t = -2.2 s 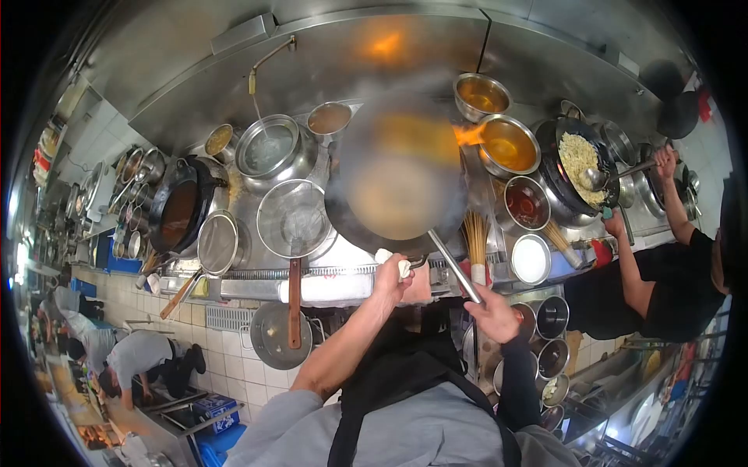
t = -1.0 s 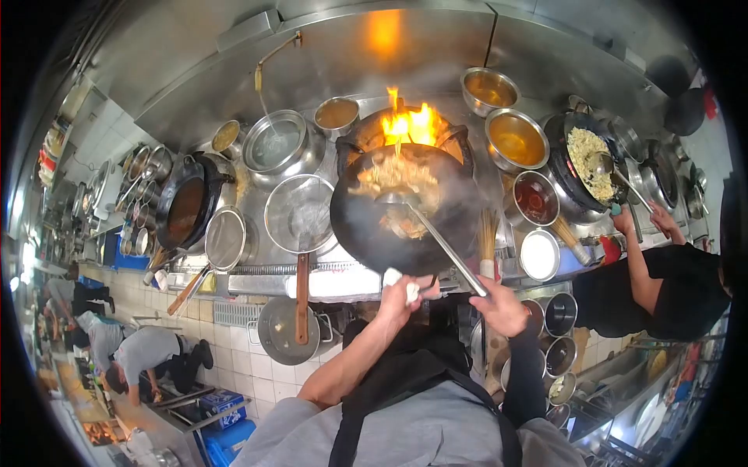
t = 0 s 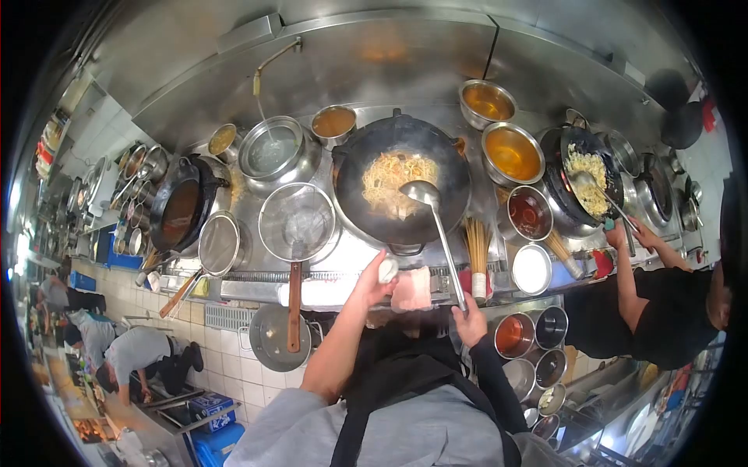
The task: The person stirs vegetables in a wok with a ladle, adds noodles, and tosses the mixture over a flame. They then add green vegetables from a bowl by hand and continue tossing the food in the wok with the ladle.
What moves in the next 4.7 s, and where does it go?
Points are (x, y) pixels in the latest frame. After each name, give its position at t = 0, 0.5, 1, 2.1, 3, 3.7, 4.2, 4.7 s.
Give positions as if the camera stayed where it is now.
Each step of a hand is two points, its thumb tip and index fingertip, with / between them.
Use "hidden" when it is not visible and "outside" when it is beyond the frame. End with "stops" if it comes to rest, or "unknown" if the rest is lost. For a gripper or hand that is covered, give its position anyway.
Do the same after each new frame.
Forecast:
black wok: (402, 181) (402, 181) (402, 181) (402, 181) (400, 199) (396, 216) (399, 218) (401, 184)
long metal ladle: (442, 233) (436, 244) (437, 243) (407, 191) (439, 240) (435, 255) (432, 249) (447, 218)
white cloth: (387, 270) (330, 293) (331, 293) (334, 292) (395, 258) (388, 275) (390, 284) (391, 248)
left hand: (381, 250)/(389, 258) (325, 281)/(335, 282) (325, 281)/(335, 282) (328, 280)/(337, 282) (403, 252)/(404, 255) (397, 271)/(398, 274) (401, 281)/(401, 284) (399, 243)/(399, 246)
right hand: (456, 310)/(465, 294) (444, 316)/(451, 308) (440, 315)/(448, 311) (442, 237)/(441, 231) (461, 313)/(461, 309) (470, 315)/(472, 303) (461, 311)/(465, 295) (458, 277)/(458, 270)

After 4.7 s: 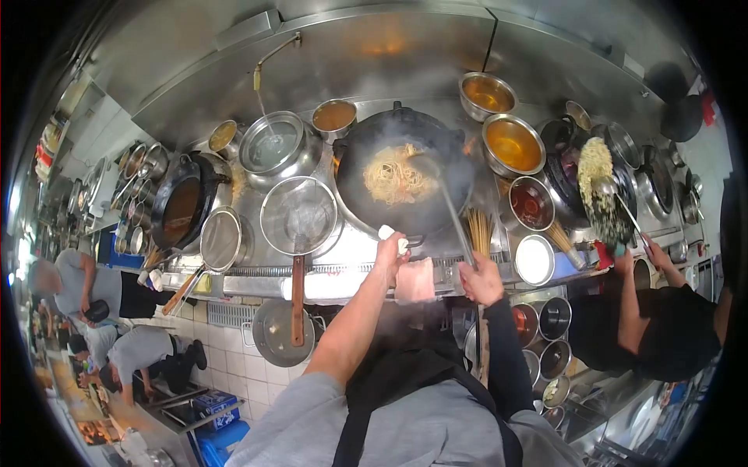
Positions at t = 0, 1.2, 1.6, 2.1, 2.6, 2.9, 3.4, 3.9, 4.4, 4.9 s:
black wok: (403, 175) (401, 202) (401, 217) (401, 210) (402, 204) (401, 201) (402, 173) (402, 173) (403, 180) (399, 212)
long metal ladle: (450, 208) (442, 227) (427, 227) (427, 229) (427, 229) (445, 247) (459, 191) (417, 176) (450, 229) (430, 224)
white cloth: (394, 239) (400, 260) (396, 299) (394, 285) (395, 273) (388, 260) (385, 287) (386, 255) (398, 248) (394, 295)
left hand: (402, 234)/(402, 237) (410, 251)/(410, 253) (407, 293)/(407, 295) (404, 280)/(404, 281) (402, 268)/(404, 267) (397, 257)/(398, 259) (385, 269)/(393, 276) (375, 236)/(390, 247) (407, 244)/(407, 246) (403, 288)/(403, 290)
right hand: (462, 267)/(462, 260) (471, 304)/(469, 298) (457, 293)/(461, 281) (458, 298)/(459, 270) (459, 293)/(454, 271) (484, 313)/(477, 288) (453, 250)/(459, 237) (426, 225)/(427, 214) (471, 302)/(474, 283) (458, 290)/(462, 271)

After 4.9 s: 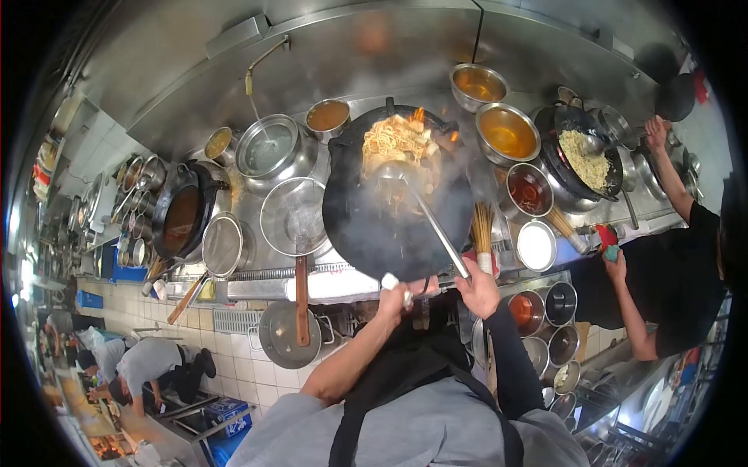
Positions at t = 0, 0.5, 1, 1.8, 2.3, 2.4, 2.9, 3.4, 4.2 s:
black wok: (397, 204) (398, 192) (395, 171) (398, 166) (399, 196) (397, 194) (397, 203) (397, 193) (403, 169)
long metal ladle: (429, 215) (430, 218) (442, 243) (403, 177) (440, 223) (433, 227) (431, 233) (436, 216) (408, 202)
white cloth: (397, 288) (394, 267) (391, 235) (394, 233) (398, 257) (392, 245) (390, 258) (388, 255) (404, 332)
left hand: (406, 281)/(406, 283) (403, 262)/(402, 265) (401, 231)/(402, 234) (402, 226)/(403, 231) (407, 246)/(407, 248) (402, 242)/(402, 244) (401, 254)/(402, 256) (397, 252)/(399, 254) (409, 339)/(413, 321)
right hand: (461, 279)/(464, 260) (462, 279)/(463, 266) (479, 291)/(476, 274) (428, 228)/(427, 216) (475, 295)/(475, 278) (475, 293)/(470, 282) (474, 292)/(472, 277) (472, 283)/(473, 264) (509, 357)/(510, 349)

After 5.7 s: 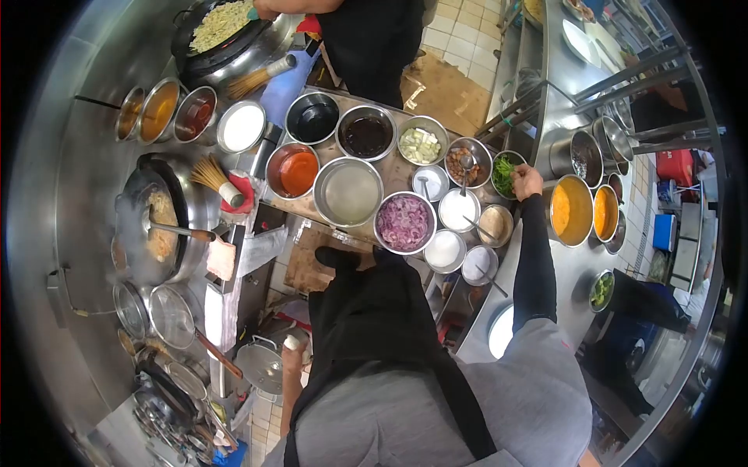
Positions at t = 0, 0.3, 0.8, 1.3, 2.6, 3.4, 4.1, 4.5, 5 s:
black wok: (148, 226) (148, 226) (148, 226) (148, 226) (148, 226) (150, 249) (150, 248) (140, 241) (139, 238)
long metal ladle: (178, 229) (178, 229) (178, 229) (178, 229) (191, 222) (191, 234) (179, 223) (194, 210) (172, 203)
white cloth: (292, 343) (260, 327) (175, 284) (145, 285) (171, 293) (160, 286) (186, 285) (168, 276) (171, 269)
handful of green vegetables: (507, 175) (507, 177) (491, 180) (102, 251) hidden hidden hidden hidden hidden
left hand: (305, 341)/(297, 337) (263, 318)/(262, 318) (164, 288)/(170, 271) (137, 280)/(143, 273) (158, 295)/(166, 284) (159, 279)/(161, 279) (184, 277)/(186, 277) (165, 269)/(169, 267) (167, 262)/(172, 259)
right hand: (513, 174)/(514, 173) (517, 175)/(518, 172) (526, 173)/(527, 165) (131, 213)/(132, 205) (183, 242)/(180, 234) (164, 264)/(168, 258) (166, 252)/(160, 243) (167, 235)/(157, 225) (161, 246)/(161, 245)

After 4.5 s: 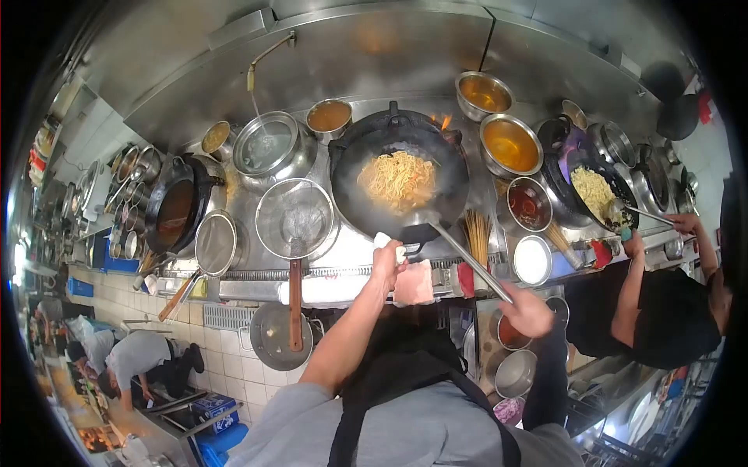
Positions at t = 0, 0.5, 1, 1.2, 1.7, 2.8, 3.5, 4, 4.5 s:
black wok: (400, 181) (398, 175) (401, 176) (399, 183) (400, 216) (402, 175) stops
long metal ladle: (459, 250) (434, 196) (422, 220) (440, 229) (432, 228) (440, 214) (517, 179) (431, 194) (419, 223)
white cloth: (390, 246) (393, 241) (393, 241) (393, 248) (397, 299) (393, 272) (356, 307) (393, 246) (393, 242)
left hand: (399, 242)/(401, 246) (401, 237)/(403, 240) (402, 236)/(401, 240) (403, 246)/(404, 248) (406, 295)/(409, 297) (391, 256)/(397, 265) (361, 294)/(365, 295) (394, 230)/(402, 244) (402, 234)/(402, 240)
right hand: (500, 300)/(499, 277) (439, 246)/(437, 242) (468, 262)/(466, 242) (474, 294)/(476, 277) (461, 293)/(462, 281) (448, 281)/(450, 273) (516, 220)/(517, 220) (440, 242)/(441, 243) (461, 265)/(459, 249)

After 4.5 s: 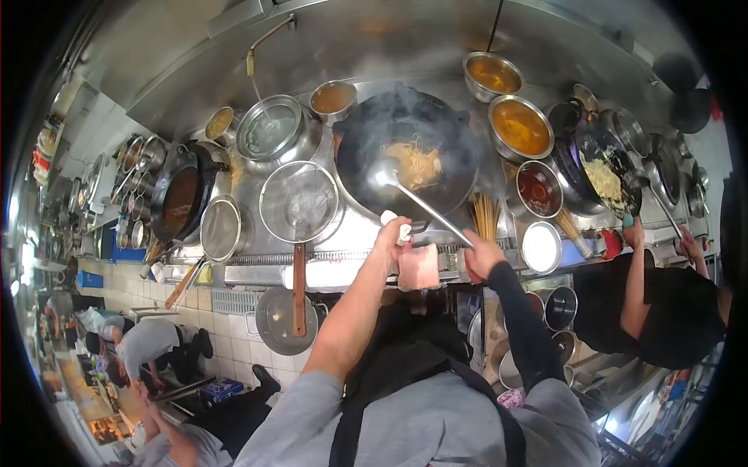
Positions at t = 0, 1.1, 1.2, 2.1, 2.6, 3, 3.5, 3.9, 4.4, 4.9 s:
black wok: (407, 159) (406, 175) (405, 195) (404, 157) (405, 159) (406, 185) (403, 191) (403, 184) (404, 156) (406, 157)
long metal ladle: (424, 207) (437, 207) (442, 208) (451, 177) (437, 223) (448, 232) (440, 231) (460, 235) (453, 184) (408, 184)
white cloth: (397, 225) (398, 259) (400, 278) (396, 226) (396, 223) (393, 238) (386, 241) (389, 246) (394, 223) (394, 224)
left hand: (407, 218)/(407, 223) (407, 256)/(408, 258) (409, 271)/(410, 273) (404, 220)/(406, 224) (406, 223)/(406, 225) (404, 238)/(405, 240) (398, 239)/(399, 242) (397, 245)/(400, 248) (404, 221)/(404, 223) (404, 218)/(404, 223)
right hand: (467, 250)/(465, 234) (474, 278)/(473, 260) (476, 281)/(476, 262) (444, 220)/(446, 216) (477, 280)/(476, 260) (489, 301)/(483, 289) (481, 296)/(479, 277) (501, 304)/(501, 277) (453, 241)/(458, 228) (440, 233)/(442, 211)

